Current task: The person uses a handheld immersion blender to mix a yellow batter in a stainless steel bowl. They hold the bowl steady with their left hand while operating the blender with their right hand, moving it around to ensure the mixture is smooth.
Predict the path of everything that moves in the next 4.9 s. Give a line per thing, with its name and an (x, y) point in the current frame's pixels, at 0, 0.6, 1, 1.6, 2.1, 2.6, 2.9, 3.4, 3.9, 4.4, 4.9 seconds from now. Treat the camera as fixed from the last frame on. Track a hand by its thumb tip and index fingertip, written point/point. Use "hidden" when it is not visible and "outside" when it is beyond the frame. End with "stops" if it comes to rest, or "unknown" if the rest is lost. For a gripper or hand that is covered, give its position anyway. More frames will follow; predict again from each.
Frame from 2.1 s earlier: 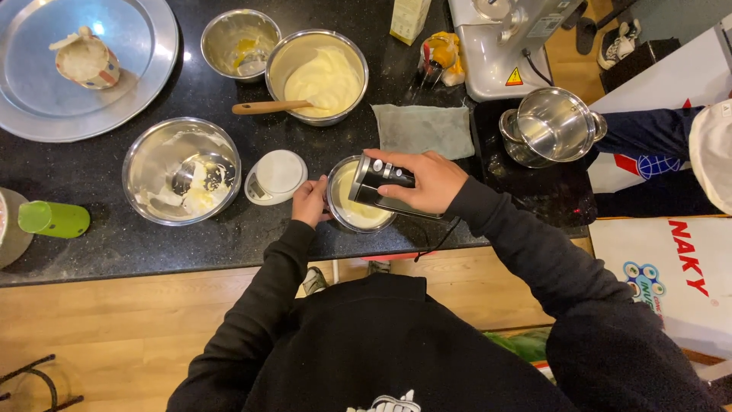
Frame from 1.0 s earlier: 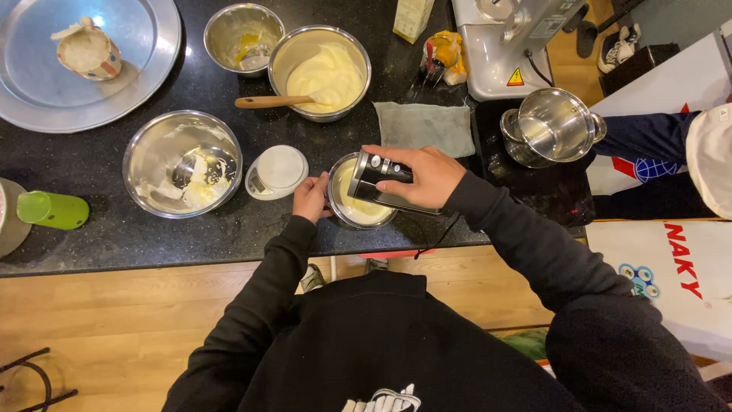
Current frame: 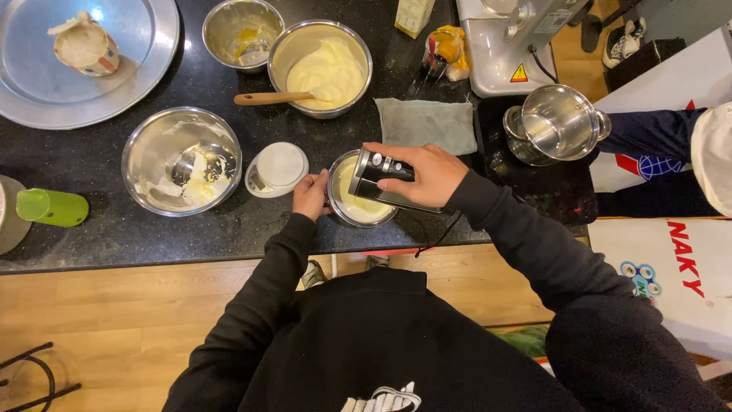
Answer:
black and silver hand mixer: (388, 180) (388, 180) (387, 180) (379, 186) (371, 183) (375, 187) (370, 188) (378, 185) (381, 183) (391, 178) (394, 184)
left hand: (323, 170)/(327, 183) (324, 170)/(327, 184) (323, 171)/(326, 184) (320, 213)/(303, 207) (392, 282)/(412, 287) (330, 290)/(352, 284) (379, 283)/(393, 288) (300, 184)/(318, 193) (313, 169)/(327, 188) (322, 168)/(332, 185) (323, 166)/(332, 183)
right hand: (381, 182)/(369, 146) (381, 181)/(370, 147) (380, 183)/(368, 147) (374, 190)/(360, 155) (365, 191)/(350, 152) (367, 190)/(353, 151) (363, 193)/(349, 155) (368, 191)/(357, 150) (372, 184)/(363, 145) (384, 180)/(375, 141) (389, 186)/(379, 152)

